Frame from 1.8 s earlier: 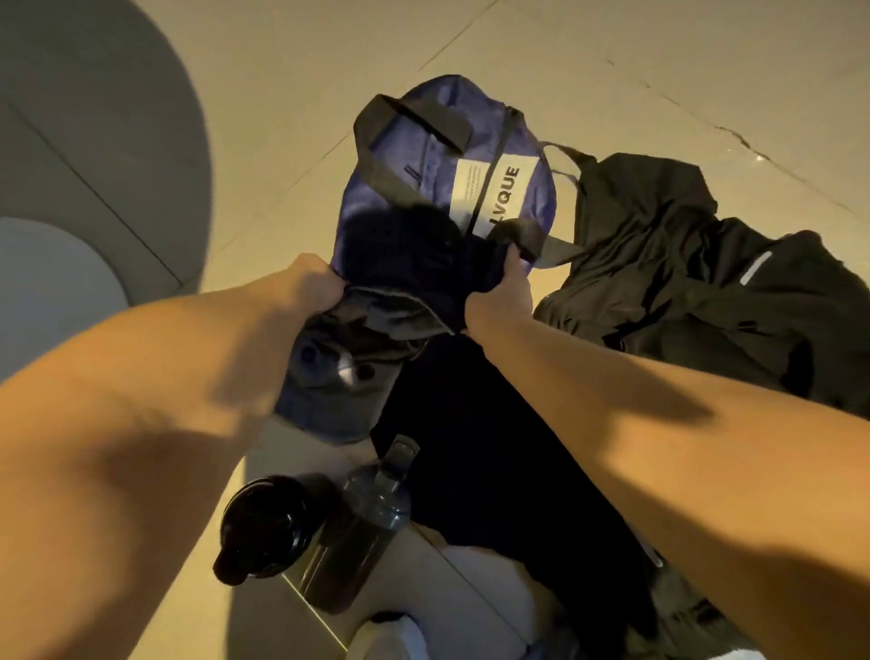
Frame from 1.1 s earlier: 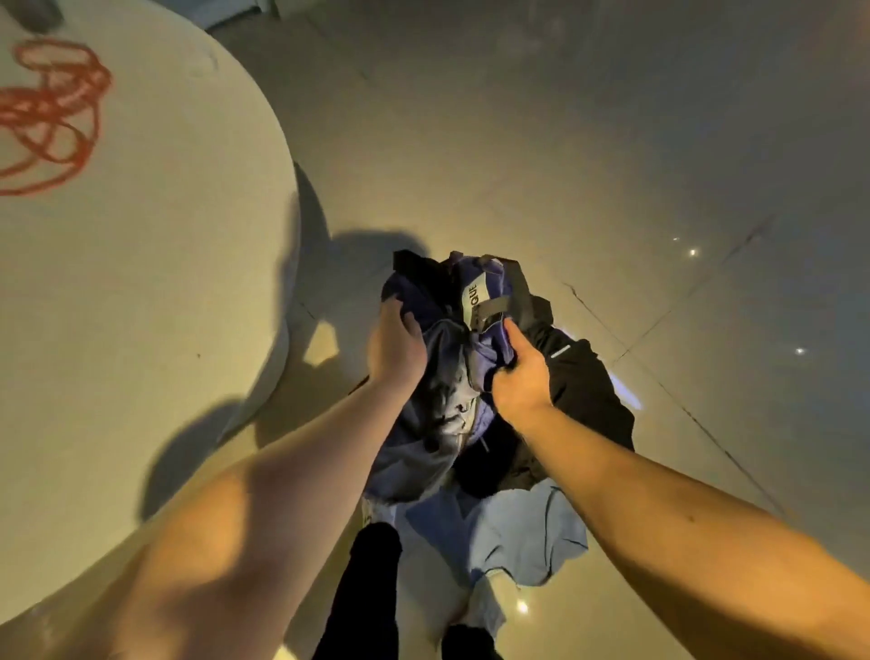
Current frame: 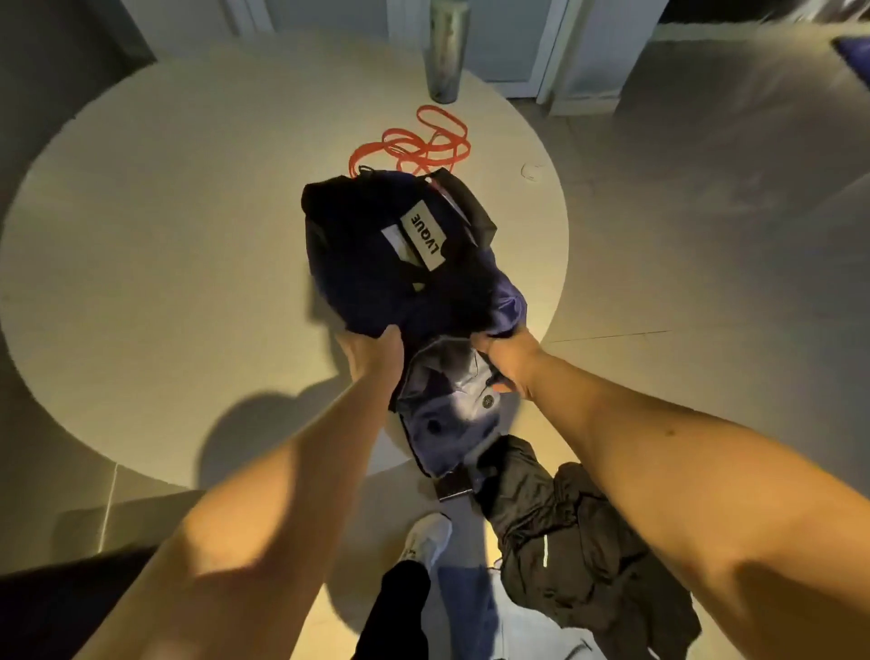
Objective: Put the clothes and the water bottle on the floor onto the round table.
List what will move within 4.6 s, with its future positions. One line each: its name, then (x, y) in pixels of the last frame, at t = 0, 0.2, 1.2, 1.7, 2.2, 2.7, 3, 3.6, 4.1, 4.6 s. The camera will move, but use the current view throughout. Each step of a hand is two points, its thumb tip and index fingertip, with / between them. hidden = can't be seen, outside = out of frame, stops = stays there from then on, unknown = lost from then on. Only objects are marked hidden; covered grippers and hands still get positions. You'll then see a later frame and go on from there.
bunch of black clothes: (585, 551) (585, 551) (585, 551) (585, 551) (585, 551) (593, 560) (587, 559) (594, 566) (575, 561) (563, 520)
left hand: (390, 338)/(358, 331) (379, 309)/(354, 278) (598, 533)/(601, 503) (579, 618)/(578, 608) (533, 558)/(555, 543) (602, 545)/(595, 545) (605, 551)/(601, 526) (583, 561)/(579, 548) (592, 567)/(608, 542) (548, 497)/(540, 490)
right hand: (470, 339)/(485, 333) (466, 305)/(477, 305) (659, 584)/(657, 595) outside (576, 615)/(580, 605) (619, 603)/(640, 587) (615, 616)/(611, 619) (636, 602)/(635, 601) (616, 556)/(612, 549) (561, 585)/(581, 570)

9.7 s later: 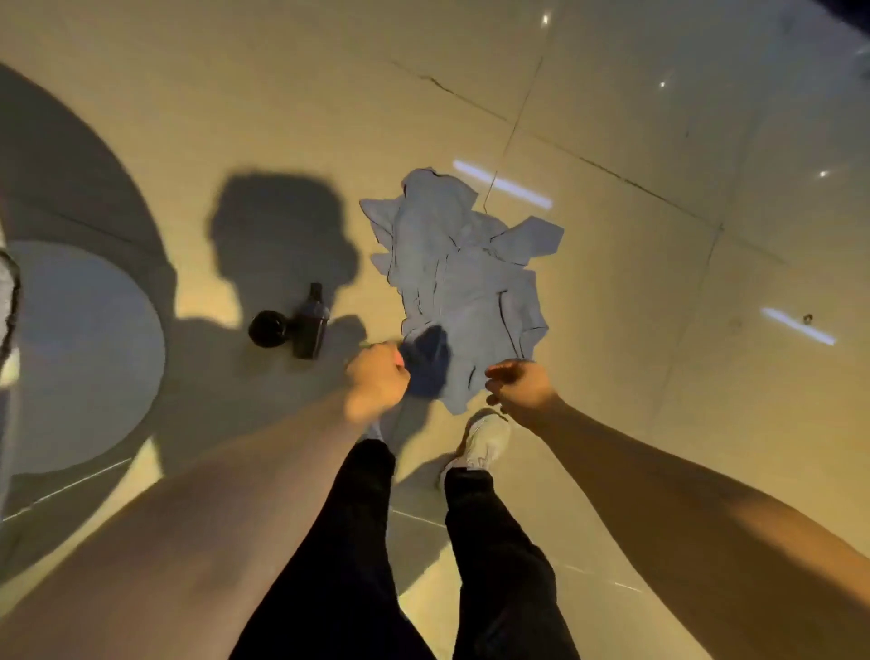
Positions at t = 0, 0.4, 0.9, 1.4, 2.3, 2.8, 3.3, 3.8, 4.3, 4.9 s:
bunch of light blue clothes: (469, 306) (469, 306) (464, 333) (456, 326) (443, 301) (440, 307) (426, 315) (437, 316) (395, 318) (427, 306)
left hand: (394, 369)/(396, 366) (431, 349)/(426, 353) (461, 306)/(461, 304) (483, 293)/(491, 261) (460, 264)/(450, 248) (467, 261)/(456, 253) (450, 295)/(430, 288) (456, 303)/(458, 290) (412, 302)/(412, 294) (451, 292)/(467, 257)
right hand: (497, 392)/(490, 385) (483, 364)/(480, 360) (501, 309)/(508, 301) (493, 279)/(496, 282) (496, 249)/(498, 259) (510, 271)/(508, 266) (489, 270)/(490, 273) (470, 283)/(467, 280) (474, 272)/(477, 264) (460, 263)/(462, 264)

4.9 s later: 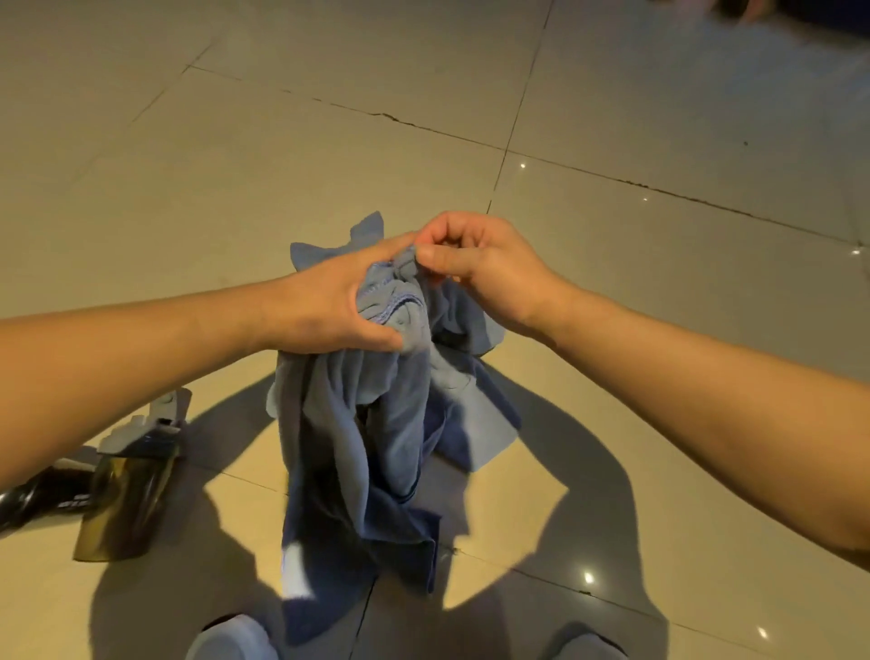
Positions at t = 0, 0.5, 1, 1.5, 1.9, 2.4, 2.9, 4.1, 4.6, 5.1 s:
bunch of light blue clothes: (367, 395) (357, 230) hidden hidden hidden hidden hidden hidden hidden hidden
left hand: (405, 340)/(434, 251) (373, 125)/(359, 90) unknown
right hand: (417, 258)/(418, 256) (399, 242)/(391, 189) unknown

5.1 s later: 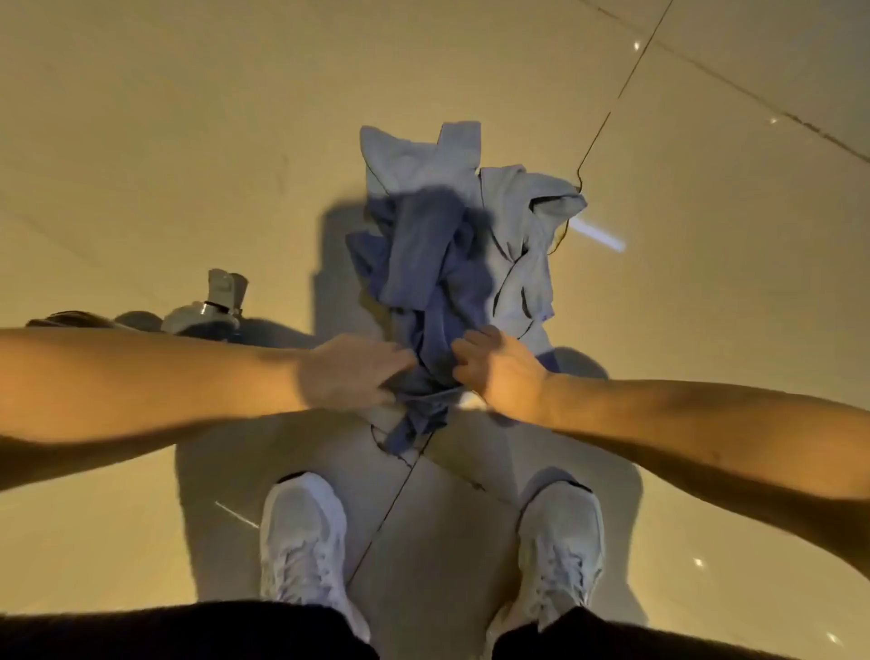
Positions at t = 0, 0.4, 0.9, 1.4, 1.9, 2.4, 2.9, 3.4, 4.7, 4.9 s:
smaller bunch of light blue clothes: (455, 265) (463, 289) (479, 255) (460, 246) (484, 265) (440, 264) (421, 241) (353, 212) hidden hidden
left hand: (401, 396)/(415, 363) (399, 390)/(404, 378) (416, 159)/(381, 152) (404, 51)/(359, 52) (467, 187)/(449, 160) (401, 166)/(386, 112) (410, 245)/(395, 236) (326, 249)/(310, 245) unknown
right hand: (494, 395)/(484, 390) (485, 388)/(480, 369) (491, 169)/(483, 165) (524, 271)/(534, 275) (490, 118)/(485, 103) (526, 309)/(535, 309) (444, 191)/(432, 188) (424, 194)/(437, 200) unknown

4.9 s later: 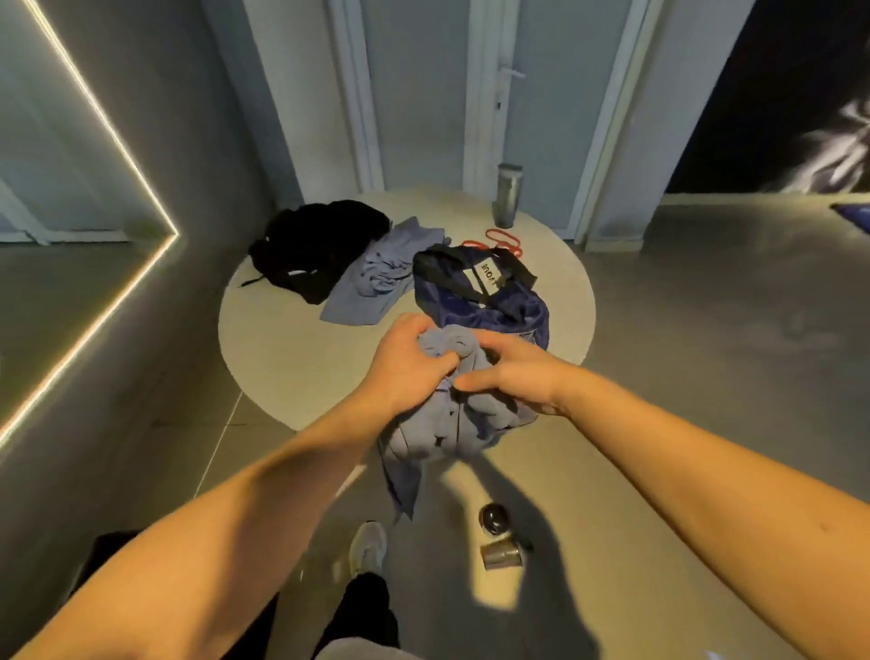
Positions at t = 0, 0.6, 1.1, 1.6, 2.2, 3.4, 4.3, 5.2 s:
smaller bunch of light blue clothes: (446, 401) (394, 138) (417, 192) (398, 232) stops
black shaker bottle: (493, 518) (493, 518) (493, 518) (493, 518) (493, 518) (501, 520) (582, 438) (586, 318)
translucent bottle with grey lid: (503, 552) (503, 552) (503, 552) (503, 552) (503, 552) (501, 549) (618, 474) (593, 276)
left hand: (451, 355)/(433, 351) (377, 62)/(366, 56) (387, 200)/(387, 195) (390, 233)/(398, 229) (531, 354)/(533, 359) (511, 532)/(503, 502) (618, 450)/(578, 422) (601, 322)/(574, 294)
right hand: (456, 384)/(446, 337) (383, 26)/(377, 58) (391, 163)/(390, 183) (398, 210)/(404, 230) (557, 346)/(551, 362) (513, 530)/(526, 538) (608, 445)/(626, 441) (585, 279)/(599, 255)

